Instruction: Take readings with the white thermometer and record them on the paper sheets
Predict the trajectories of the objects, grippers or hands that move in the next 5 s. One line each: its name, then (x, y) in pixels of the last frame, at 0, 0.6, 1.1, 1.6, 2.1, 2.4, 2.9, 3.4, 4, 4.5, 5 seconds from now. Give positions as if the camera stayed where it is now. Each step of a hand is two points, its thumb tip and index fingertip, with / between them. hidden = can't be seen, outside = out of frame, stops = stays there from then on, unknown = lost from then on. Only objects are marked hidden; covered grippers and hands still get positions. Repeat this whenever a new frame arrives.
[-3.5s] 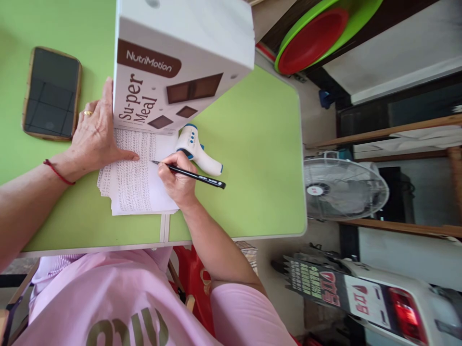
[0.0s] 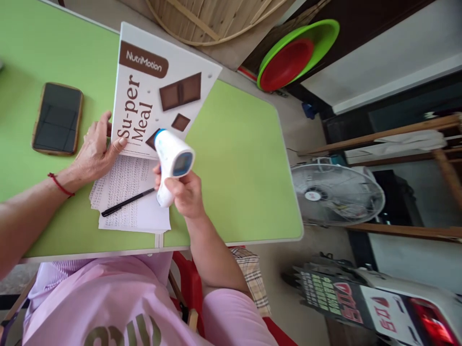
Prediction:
black pen: (128, 201) (128, 201) (128, 201) (128, 201) (128, 201) (128, 201) (133, 183) (183, 173) (171, 173) stops
white and blue infrared thermometer: (171, 163) (165, 161) (165, 162) (164, 161) (185, 158) (186, 161) (191, 160) stops
right hand: (162, 178)/(159, 172) (154, 175)/(152, 175) (155, 175)/(153, 179) (153, 173)/(154, 177) (180, 176)/(180, 159) (186, 174)/(185, 158) (157, 174)/(147, 173) (157, 166)/(159, 166) (150, 167)/(152, 171) stops

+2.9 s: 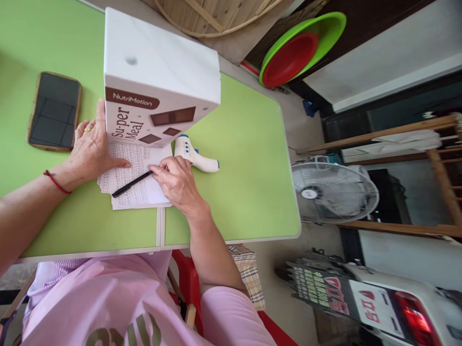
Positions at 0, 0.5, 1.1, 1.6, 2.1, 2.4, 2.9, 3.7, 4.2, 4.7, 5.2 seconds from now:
black pen: (134, 182) (188, 172) (174, 172) (174, 171) (175, 171) (176, 172) (180, 172) (180, 172) (183, 172) (151, 200) (129, 183)
left hand: (139, 168)/(120, 119) (133, 167)/(123, 114) (143, 169)/(114, 115) (142, 171)/(116, 111) (138, 171)/(113, 114) (138, 170)/(117, 111) (137, 173)/(120, 107) (137, 173)/(119, 105) (138, 173)/(120, 109) (137, 143)/(119, 90) (131, 137)/(115, 94)
right hand: (157, 172)/(148, 170) (159, 163)/(161, 163) (151, 164)/(153, 168) (152, 164)/(154, 170) (153, 165)/(155, 170) (155, 164)/(156, 170) (155, 164)/(158, 169) (157, 164)/(158, 168) (158, 163)/(161, 166) (161, 177)/(151, 178) (171, 172)/(162, 170)

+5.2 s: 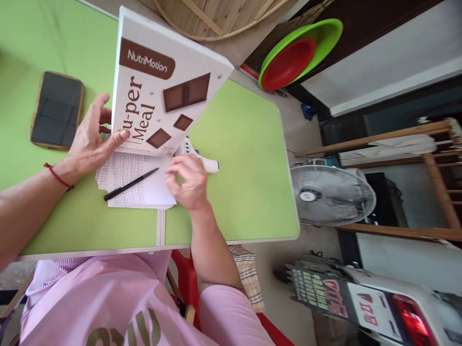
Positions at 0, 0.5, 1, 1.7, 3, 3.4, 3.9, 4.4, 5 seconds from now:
black pen: (131, 184) (131, 184) (131, 184) (131, 184) (131, 184) (128, 179) (207, 180) (186, 171) (186, 174)
white and blue infrared thermometer: (198, 157) (212, 135) (165, 158) (165, 158) (184, 154) (192, 160) stops
left hand: (132, 136)/(116, 94) (130, 134)/(124, 102) (129, 131)/(125, 107) (129, 130)/(122, 107) (130, 134)/(115, 84) (133, 140)/(128, 100) (128, 161)/(122, 111) (130, 162)/(125, 114) (131, 167)/(126, 121)
right hand: (171, 172)/(162, 170) (194, 158)/(199, 146) (153, 174)/(154, 173) (150, 174)/(155, 176) (185, 166)/(185, 148) (158, 171)/(148, 170) (166, 172)/(170, 170) (156, 162)/(160, 166) (160, 164)/(162, 168)

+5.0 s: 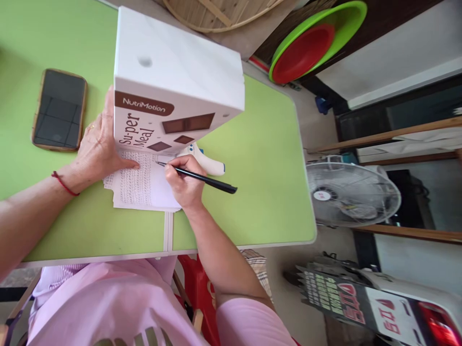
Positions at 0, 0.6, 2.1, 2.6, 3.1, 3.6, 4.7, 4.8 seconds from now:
black pen: (197, 177) (188, 176) (192, 176) (194, 177) (195, 175) (198, 177) (135, 196) (135, 196)
white and blue infrared thermometer: (201, 160) (201, 160) (201, 160) (201, 160) (201, 160) (201, 160) (191, 152) (193, 149)
white NutriMotion Super Meal box: (173, 86) (173, 86) (173, 86) (173, 86) (173, 86) (173, 86) (169, 75) (170, 74)
left hand: (135, 167)/(129, 119) (153, 162)/(125, 116) (145, 162)/(126, 119) (140, 161)/(125, 113) (132, 162)/(121, 123) (135, 160)/(121, 115) (140, 138)/(126, 102) (139, 136)/(126, 106)
right hand: (165, 164)/(168, 168) (161, 165)/(162, 170) (165, 165)/(167, 171) (168, 163)/(170, 171) (169, 162)/(170, 170) (171, 163)/(172, 169) (191, 165)/(195, 147) (193, 162)/(199, 148)

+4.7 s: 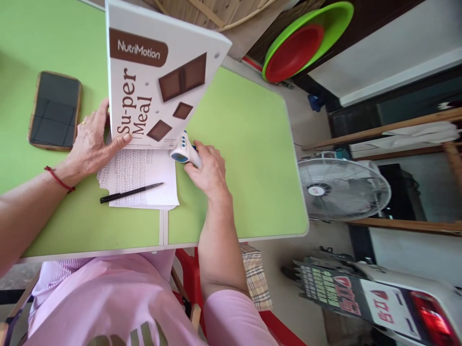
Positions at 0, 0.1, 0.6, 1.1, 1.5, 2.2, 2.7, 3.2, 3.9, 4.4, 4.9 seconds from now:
black pen: (132, 192) (132, 192) (132, 192) (132, 192) (132, 192) (132, 192) (132, 192) (154, 161) (191, 173) stops
white and blue infrared thermometer: (186, 151) (188, 148) (172, 152) (168, 152) (168, 153) (191, 142) (188, 154) (198, 157) stops
white NutriMotion Super Meal box: (160, 77) (161, 76) (157, 78) (157, 77) (157, 75) (157, 77) (163, 92) (168, 91) stops
left hand: (135, 137)/(122, 103) (134, 135)/(122, 107) (130, 134)/(120, 111) (131, 136)/(121, 114) (132, 136)/(119, 115) (135, 141)/(122, 117) (131, 147)/(122, 126) (134, 167)/(123, 120) (140, 154)/(123, 114) (137, 164)/(124, 120) (140, 163)/(120, 121)
right hand: (187, 164)/(191, 146) (188, 160)/(194, 147) (160, 169)/(162, 168) (156, 169)/(158, 168) (155, 168)/(156, 167) (180, 169)/(191, 146) (190, 163)/(189, 144) (158, 178)/(158, 177) (160, 165)/(161, 169) stops

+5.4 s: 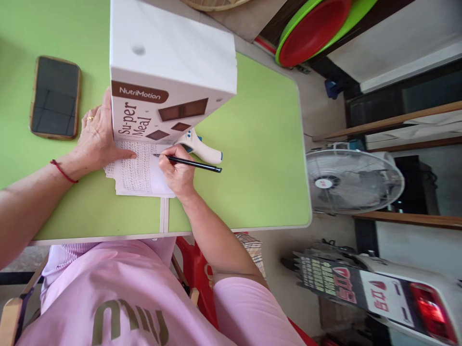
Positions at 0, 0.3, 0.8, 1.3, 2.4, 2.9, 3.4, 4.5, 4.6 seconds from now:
black pen: (188, 162) (188, 162) (192, 162) (191, 162) (198, 181) (133, 177) stops
white and blue infrared thermometer: (199, 146) (199, 146) (199, 146) (199, 146) (199, 146) (199, 146) (212, 122) (168, 141) (170, 141)
white NutriMotion Super Meal box: (168, 74) (168, 74) (168, 74) (168, 74) (169, 73) (165, 67) (163, 61) (159, 56) (160, 56)
left hand: (138, 153)/(124, 109) (139, 154)/(121, 109) (132, 156)/(121, 108) (134, 156)/(117, 109) (140, 139)/(122, 102) (139, 125)/(112, 97) (136, 119)/(123, 102) (132, 121)/(123, 107) (135, 127)/(122, 104)
right hand: (160, 156)/(162, 161) (161, 156)/(162, 159) (165, 155)/(164, 160) (165, 155)/(165, 161) (175, 157)/(172, 156) (181, 157)/(172, 150) (194, 143)/(202, 128) (158, 157)/(155, 158) (159, 156)/(155, 158)

